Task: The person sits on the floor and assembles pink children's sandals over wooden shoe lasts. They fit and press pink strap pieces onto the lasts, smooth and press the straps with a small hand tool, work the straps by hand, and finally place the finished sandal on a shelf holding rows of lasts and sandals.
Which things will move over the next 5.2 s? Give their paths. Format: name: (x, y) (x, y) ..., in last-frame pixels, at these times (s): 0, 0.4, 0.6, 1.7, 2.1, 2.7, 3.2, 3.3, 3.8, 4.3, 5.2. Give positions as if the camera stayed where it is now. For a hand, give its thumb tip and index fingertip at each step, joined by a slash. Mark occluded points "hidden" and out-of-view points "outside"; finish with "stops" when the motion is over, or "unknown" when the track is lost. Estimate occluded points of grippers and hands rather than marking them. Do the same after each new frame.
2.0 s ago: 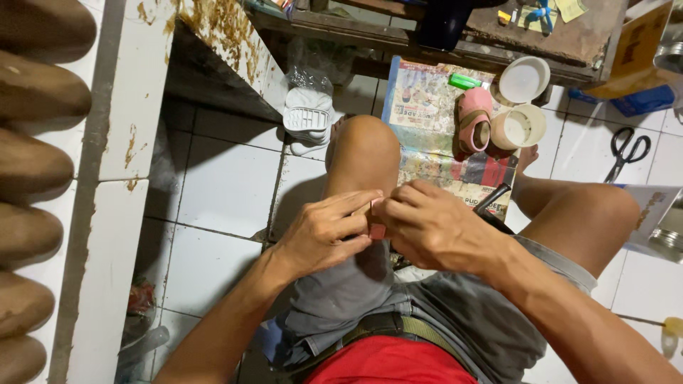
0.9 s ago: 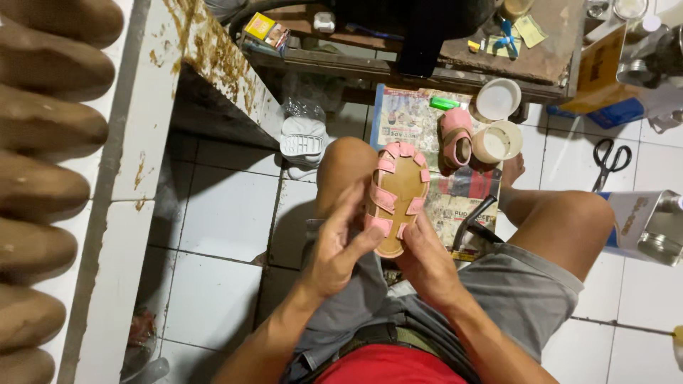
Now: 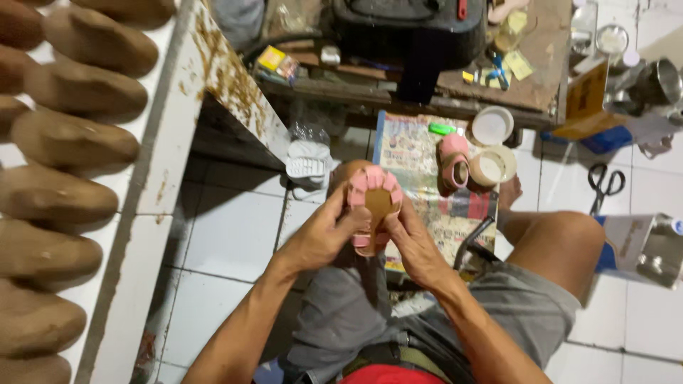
pink sandal on wooden last: (374, 209) (363, 220) (365, 223) (372, 246) (350, 230) (328, 202) (353, 203) (352, 203) (356, 202) (355, 205) (369, 207)
maroon and white tubular hand tool: hidden hidden hidden hidden hidden (452, 246) (452, 246) (452, 246) (436, 236) (398, 220) (380, 232)
left hand: (364, 210)/(372, 186) (352, 212)/(362, 198) (356, 218)/(361, 198) (371, 247)/(367, 223) (354, 251)/(352, 217) (311, 197)/(331, 172) (333, 192)/(355, 172) (330, 190)/(357, 172) (344, 188)/(348, 163) (356, 185)/(350, 161) (371, 196)/(365, 171)
right hand: (388, 213)/(386, 180) (376, 214)/(367, 184) (378, 216)/(367, 192) (378, 249)/(374, 228) (398, 233)/(410, 205) (475, 185)/(531, 134) (477, 175)/(534, 124) (479, 171)/(527, 124) (426, 234)/(437, 217) (403, 241)/(399, 212) (401, 250)/(396, 229)

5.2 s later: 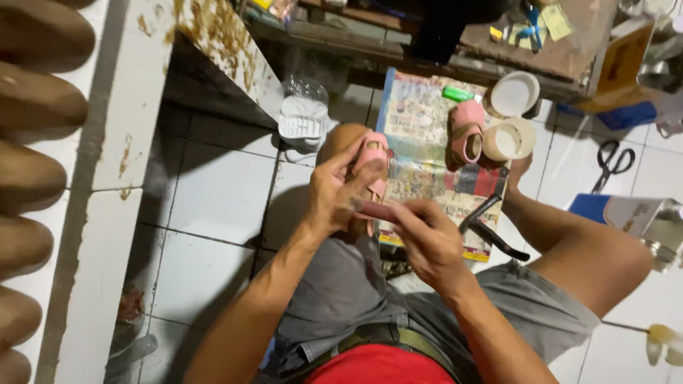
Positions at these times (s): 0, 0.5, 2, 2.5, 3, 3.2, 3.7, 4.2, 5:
pink sandal on wooden last: (372, 179) (375, 181) (374, 191) (368, 190) (362, 194) (364, 203) (368, 204) (366, 204) (390, 175)
maroon and white tubular hand tool: (386, 213) (394, 222) (429, 191) (414, 192) (459, 190) (407, 200) (403, 198) (423, 202) (425, 193)
left hand: (376, 168)/(370, 137) (379, 167)/(376, 138) (373, 164)/(381, 147) (357, 161)/(376, 161) (384, 211)/(376, 155) (388, 217)/(392, 171) (390, 216)/(400, 177) (384, 216)/(394, 183) (398, 213)/(412, 155)
right hand: (404, 228)/(401, 206) (401, 236)/(400, 214) (430, 208)/(430, 184) (412, 208)/(410, 185) (453, 209)/(453, 184) (409, 210)/(410, 186) (410, 213)/(408, 191) (415, 209)/(415, 186) (421, 199)/(422, 178)

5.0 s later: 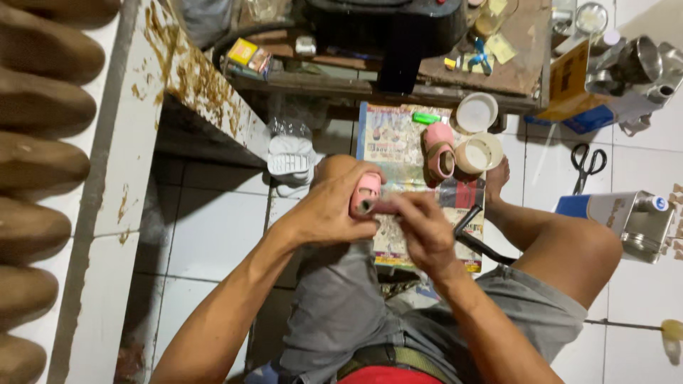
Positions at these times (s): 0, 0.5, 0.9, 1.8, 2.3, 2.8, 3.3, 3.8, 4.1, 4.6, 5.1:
pink sandal on wooden last: (365, 196) (359, 202) (361, 206) (360, 211) (367, 219) (369, 206) (371, 211) (367, 230) (345, 212) (355, 221) (353, 225)
maroon and white tubular hand tool: (393, 207) (406, 212) (403, 220) (394, 212) (408, 220) (392, 211) (423, 215) (399, 185) (377, 250) (385, 253) (411, 255)
left hand: (377, 230)/(382, 176) (372, 229)/(378, 181) (373, 232)/(379, 181) (373, 235)/(379, 187) (378, 239)/(385, 190) (378, 231)/(384, 180) (387, 232)/(394, 176) (362, 200)/(374, 184) (334, 189)/(342, 190) (342, 194)/(355, 191) (343, 199)/(361, 185)
right hand: (398, 216)/(395, 197) (406, 219)/(403, 196) (406, 223)/(402, 201) (400, 227)/(396, 206) (409, 225)/(407, 200) (403, 226)/(404, 203) (421, 226)/(415, 211) (408, 206)/(410, 182) (389, 254)/(385, 234) (399, 257)/(392, 240) (413, 259)/(409, 240)

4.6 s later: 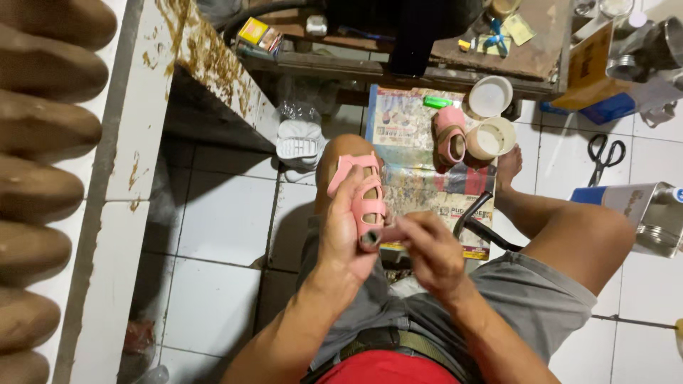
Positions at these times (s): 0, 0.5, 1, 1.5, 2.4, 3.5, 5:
pink sandal on wooden last: (363, 199) (361, 203) (357, 179) (359, 183) (359, 190) (359, 193) (359, 198)
maroon and white tubular hand tool: (393, 234) (420, 238) (370, 216) (397, 224) (419, 226) (433, 202) (384, 184)
left hand: (351, 171)/(364, 169) (352, 176)/(370, 164) (357, 158)/(343, 139) (358, 161)/(346, 143) (356, 169)/(347, 148) (360, 174)/(350, 152) (368, 177)/(354, 152)
right hand: (406, 239)/(400, 220) (421, 241)/(418, 221) (390, 228)/(386, 208) (403, 224)/(398, 203) (421, 228)/(418, 206) (436, 210)/(434, 188) (398, 193)/(395, 172)

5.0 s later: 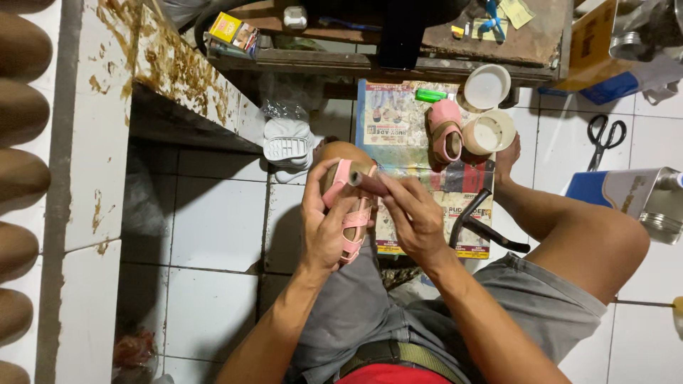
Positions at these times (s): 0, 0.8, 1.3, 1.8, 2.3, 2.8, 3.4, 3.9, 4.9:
pink sandal on wooden last: (350, 210) (351, 217) (388, 265) (381, 231) (310, 264) (315, 270) (293, 252) (390, 307) (432, 324)
maroon and white tubular hand tool: (377, 187) (412, 187) (430, 178) stops
cream plastic glue cup: (490, 133) (490, 133) (490, 133) (490, 133) (503, 146) (405, 202) stops
left hand: (357, 187)/(342, 159) (352, 208)/(352, 176) (394, 235)/(395, 200) (374, 223)/(378, 185) (276, 258)/(308, 220) (290, 282)/(308, 230) (297, 284)/(284, 220) (406, 344)/(392, 312) (423, 381)/(439, 338)
right hand: (391, 199)/(387, 178) (409, 185)/(410, 170) (414, 271)/(401, 241) (448, 194)/(493, 148) (477, 148)/(546, 103) (390, 225)/(400, 172) (402, 224)/(410, 202) (452, 252)/(432, 229) (515, 352)/(469, 293)

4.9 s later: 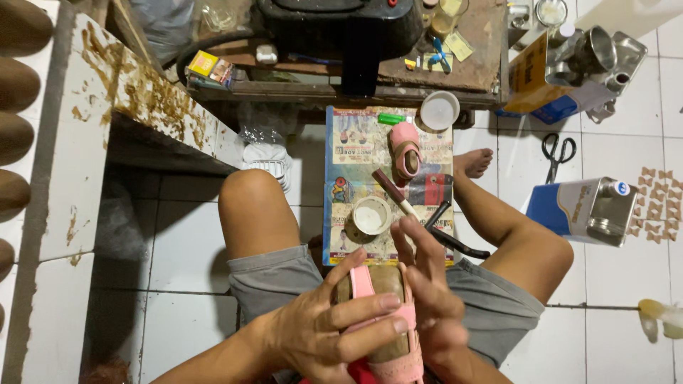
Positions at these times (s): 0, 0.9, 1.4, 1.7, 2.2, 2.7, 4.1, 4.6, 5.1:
pink sandal on wooden last: (381, 320) (374, 317) (381, 329) (382, 322) (381, 314) (381, 314) (375, 311) (363, 289) (316, 295)
left hand: (374, 374)/(385, 331) (392, 370)/(389, 365) outside/(382, 329) (399, 374)/outside (400, 342)/(395, 360) (389, 333)/(389, 351) (381, 326)/(382, 330) (367, 306)/(372, 298) (338, 314)/(313, 286)
right hand: (449, 338)/(407, 287) (448, 370)/(402, 301) (465, 382)/(404, 315) (460, 382)/(416, 326) outside/(411, 328) (467, 383)/(407, 316) (439, 367)/(393, 304) (455, 297)/(415, 282) (362, 233)/(369, 210)

